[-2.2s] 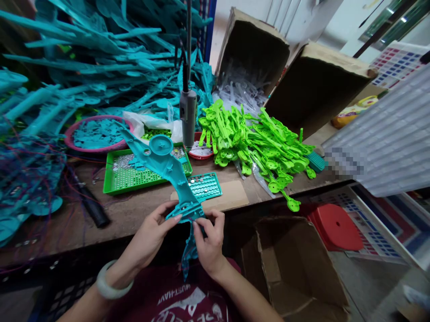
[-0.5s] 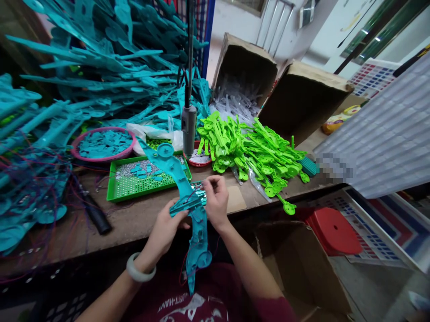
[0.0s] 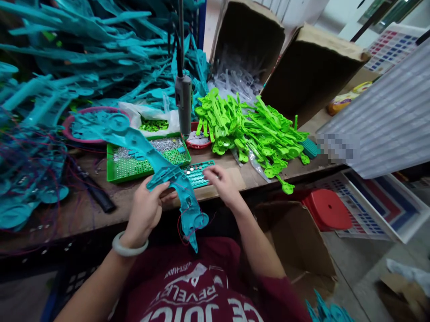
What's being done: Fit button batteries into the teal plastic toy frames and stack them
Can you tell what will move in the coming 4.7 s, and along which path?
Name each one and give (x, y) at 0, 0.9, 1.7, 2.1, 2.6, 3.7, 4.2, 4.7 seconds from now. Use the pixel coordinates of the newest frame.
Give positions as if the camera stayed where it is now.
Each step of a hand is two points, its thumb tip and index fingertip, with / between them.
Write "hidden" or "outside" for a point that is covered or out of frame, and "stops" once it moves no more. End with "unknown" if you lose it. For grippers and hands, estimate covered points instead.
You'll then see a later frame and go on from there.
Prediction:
teal plastic toy frame: (163, 170) (180, 185) (170, 188) (164, 196) (125, 195) (136, 165) (139, 167) (134, 167)
left hand: (172, 181)/(165, 177) (184, 197)/(180, 192) (172, 198)/(170, 193) (181, 230)/(184, 228) (159, 226)/(171, 215) (162, 192)/(166, 186) (166, 195)/(169, 190) (163, 193)/(172, 195)
right hand: (203, 175)/(204, 177) (203, 177)/(207, 175) (264, 147)/(261, 154) (207, 169)/(207, 170) (187, 175)/(187, 178) (171, 206)/(166, 208) (174, 210)/(166, 204) (190, 172)/(189, 174)

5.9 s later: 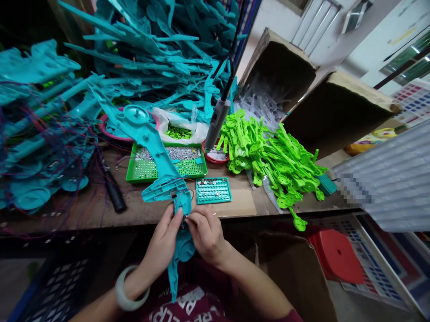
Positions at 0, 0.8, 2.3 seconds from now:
teal plastic toy frame: (168, 177) (189, 186) (188, 190)
left hand: (182, 208)/(186, 199) (190, 224)/(191, 220) (186, 227)/(184, 222)
right hand: (189, 220)/(186, 218) (189, 210)/(183, 206) (191, 200)/(188, 198)

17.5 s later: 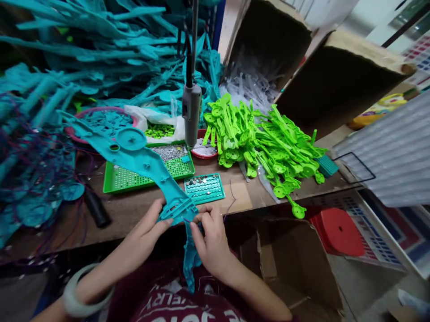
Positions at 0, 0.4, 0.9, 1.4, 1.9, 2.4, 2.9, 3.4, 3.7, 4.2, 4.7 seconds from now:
teal plastic toy frame: (169, 190) (174, 184) (178, 184) (186, 182) (188, 190) (184, 191) (174, 186) (160, 187) (159, 185) (151, 180) (150, 178)
teal button battery tray: (204, 189) (204, 189) (204, 189) (204, 189) (204, 189) (204, 189) (204, 189) (204, 189) (204, 189) (204, 189) (195, 201)
left hand: (171, 215)/(176, 201) (178, 216)/(181, 202) (181, 213)/(181, 197) (186, 212)/(185, 200) (192, 212)/(184, 197) (187, 205)/(181, 195) (177, 206)/(170, 193) (169, 203)/(162, 191) (166, 199)/(155, 188) (153, 191)/(144, 184) (153, 189)/(144, 174)
right hand: (195, 224)/(192, 226) (195, 216)/(193, 220) (200, 221)/(197, 220) (188, 206)/(190, 200) (204, 180)/(205, 181) (256, 174)/(253, 176) (244, 194)/(247, 189) (203, 229)/(202, 225) (205, 221)/(204, 223) (209, 219)/(203, 197) (201, 243)/(199, 240)

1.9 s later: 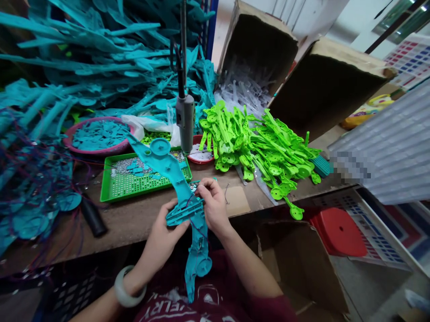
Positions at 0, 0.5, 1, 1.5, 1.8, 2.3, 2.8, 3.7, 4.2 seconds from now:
teal plastic toy frame: (184, 195) (180, 196) (170, 192) (156, 193) (155, 191) (147, 187) (146, 184) (166, 171) (153, 164)
teal button battery tray: (196, 189) (196, 189) (196, 189) (196, 189) (196, 189) (196, 189) (191, 206) (183, 211) (183, 211)
left hand: (189, 216)/(181, 202) (184, 209)/(177, 200) (173, 211)/(167, 199) (165, 208)/(158, 197) (162, 205)/(151, 195) (149, 197)/(140, 190) (149, 195)/(140, 181) (170, 179)/(157, 175) (160, 172)/(140, 166)
right hand: (199, 184)/(201, 185) (249, 177)/(247, 179) (239, 197)/(243, 192) (200, 233)/(199, 230) (202, 225)/(201, 228) (205, 223)/(200, 201) (197, 247)/(195, 245) (229, 244)/(230, 243) (220, 241)/(221, 242)

